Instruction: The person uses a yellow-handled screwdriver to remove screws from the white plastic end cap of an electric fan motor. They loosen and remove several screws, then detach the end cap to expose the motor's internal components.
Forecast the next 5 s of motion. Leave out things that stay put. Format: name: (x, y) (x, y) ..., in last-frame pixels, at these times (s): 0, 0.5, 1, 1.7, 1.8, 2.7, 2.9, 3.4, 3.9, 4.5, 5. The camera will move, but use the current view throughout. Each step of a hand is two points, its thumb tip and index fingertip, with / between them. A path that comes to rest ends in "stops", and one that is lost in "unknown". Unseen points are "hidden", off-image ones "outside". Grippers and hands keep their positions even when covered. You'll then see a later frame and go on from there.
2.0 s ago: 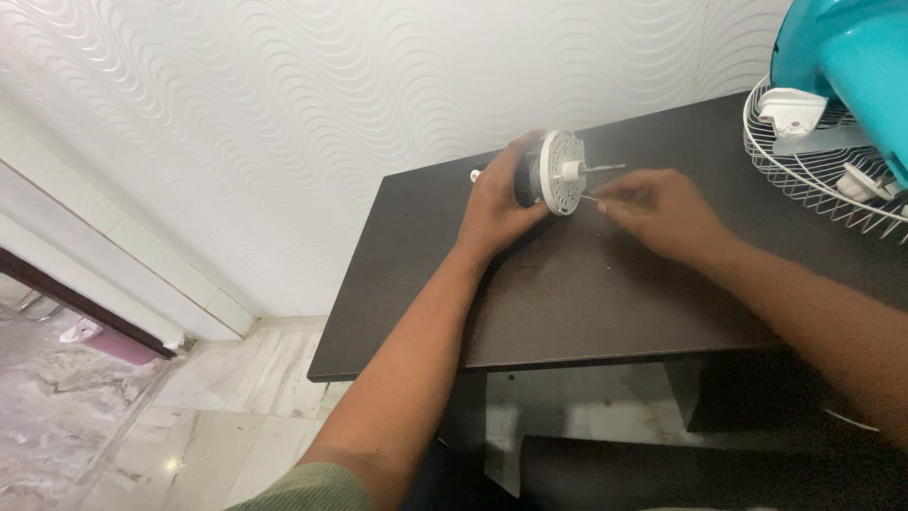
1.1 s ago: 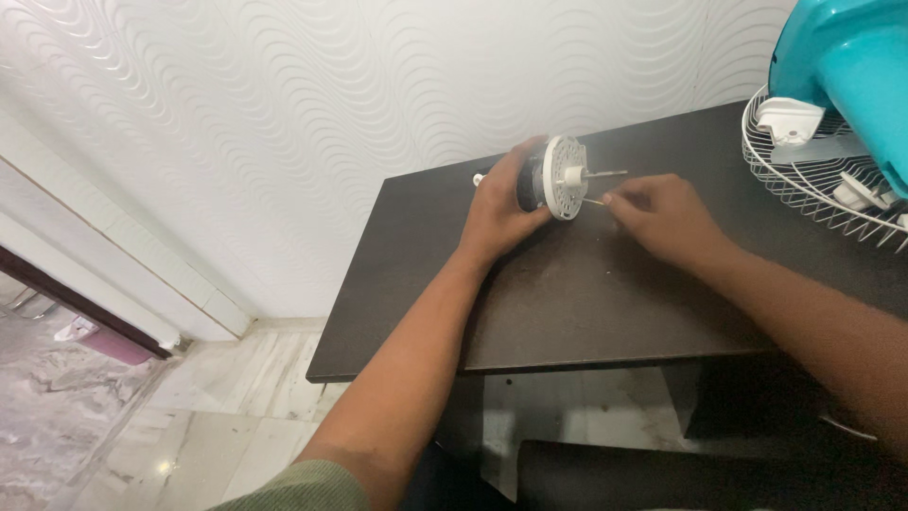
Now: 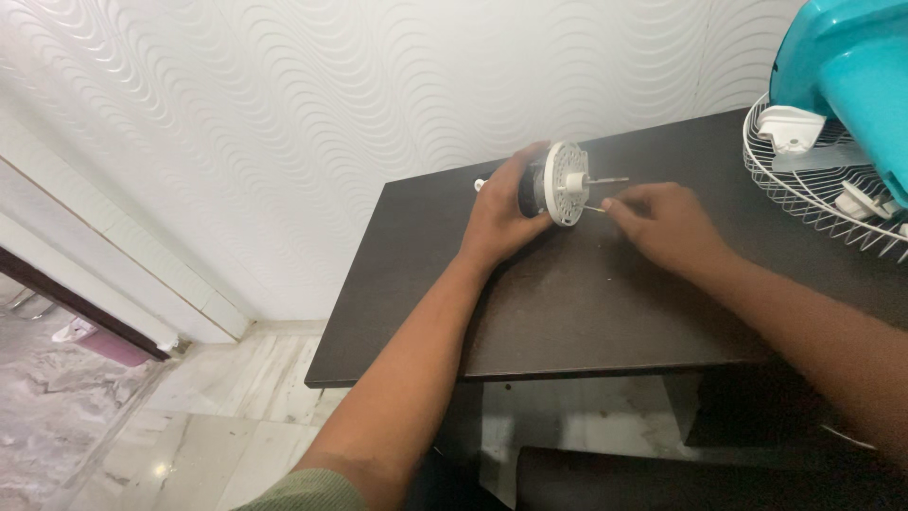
fan motor with white end cap: (555, 185) (555, 182) (554, 183) (554, 180) (554, 180) (555, 179) (555, 179) (555, 180) (555, 181) (557, 179) (579, 178)
yellow-handled screwdriver: (609, 212) (610, 210) (612, 212) (612, 210) (618, 211) (612, 208) (620, 209) (620, 211) (619, 210) (621, 211) (625, 192)
left hand: (566, 213)/(546, 142) (564, 212)/(547, 141) (563, 213)/(546, 141) (564, 212)/(546, 138) (564, 212)/(546, 139) (562, 211)/(547, 138) (564, 210)/(547, 138) (566, 211)/(548, 138) (566, 213)/(546, 137) (563, 209)/(548, 137) (574, 210)/(563, 133)
right hand: (606, 211)/(612, 209) (608, 213)/(612, 205) (605, 218)/(609, 209) (608, 211)/(609, 205) (606, 216)/(605, 205) (609, 208)/(615, 202) (607, 216)/(612, 203) (609, 216)/(612, 204) (608, 217)/(614, 206) (614, 214)/(620, 206) (603, 204)/(604, 184)

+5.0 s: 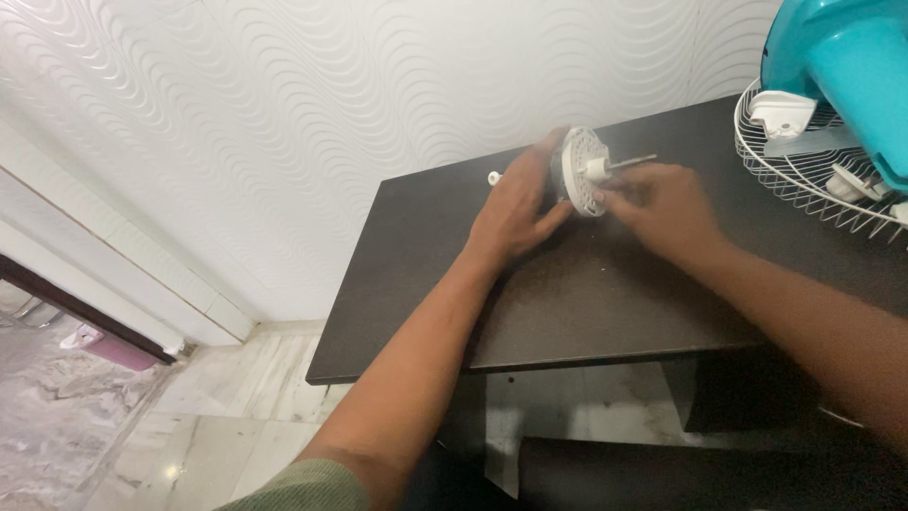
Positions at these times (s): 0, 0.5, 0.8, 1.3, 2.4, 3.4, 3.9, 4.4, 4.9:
yellow-handled screwdriver: (621, 185) (622, 185) (622, 183) hidden (680, 167) (673, 171) (673, 164) (699, 152) (683, 166)
right hand: (599, 198)/(600, 177) (603, 200)/(611, 187) (602, 202)/(607, 189) (603, 206)/(610, 193) (681, 184)/(674, 177) (684, 188)/(674, 188) (654, 200)/(674, 169) (692, 164)/(686, 161) (690, 185)/(684, 182)

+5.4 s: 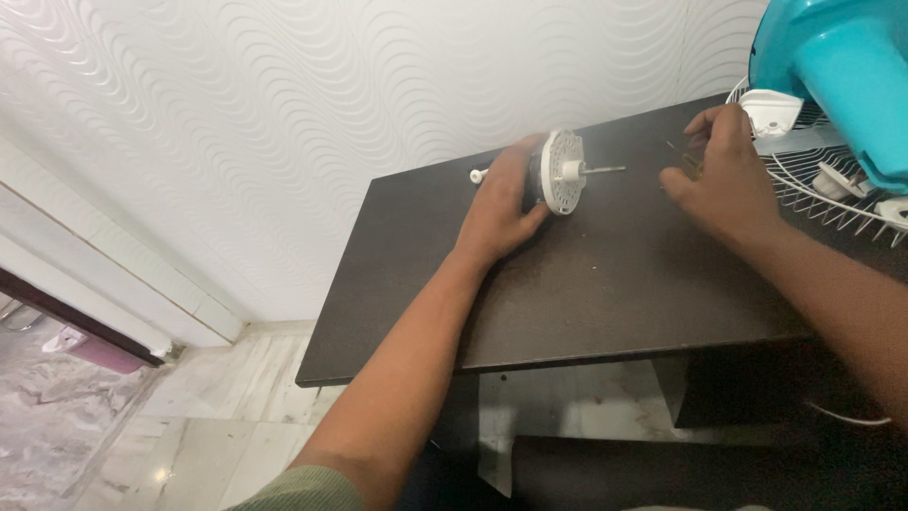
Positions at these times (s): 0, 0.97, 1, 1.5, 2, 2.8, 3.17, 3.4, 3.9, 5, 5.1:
yellow-handled screwdriver: (688, 159) (600, 203) (600, 203) (604, 199) (604, 198) (593, 187) (600, 191) (595, 191) (595, 188) (603, 194) (605, 195)
left hand: (550, 202)/(542, 133) (557, 223)/(537, 129) (560, 224)/(538, 127) (573, 224)/(554, 128) (575, 228)/(555, 126) (575, 223)/(554, 125) (575, 218)/(555, 124) (573, 212)/(554, 126) stops
right hand: (680, 177)/(697, 135) (596, 213)/(594, 195) (595, 213)/(594, 196) (600, 205)/(601, 191) (598, 209)/(597, 190) (606, 201)/(592, 185) (595, 202)/(595, 184) (600, 194)/(603, 188) (598, 198)/(597, 179) stops

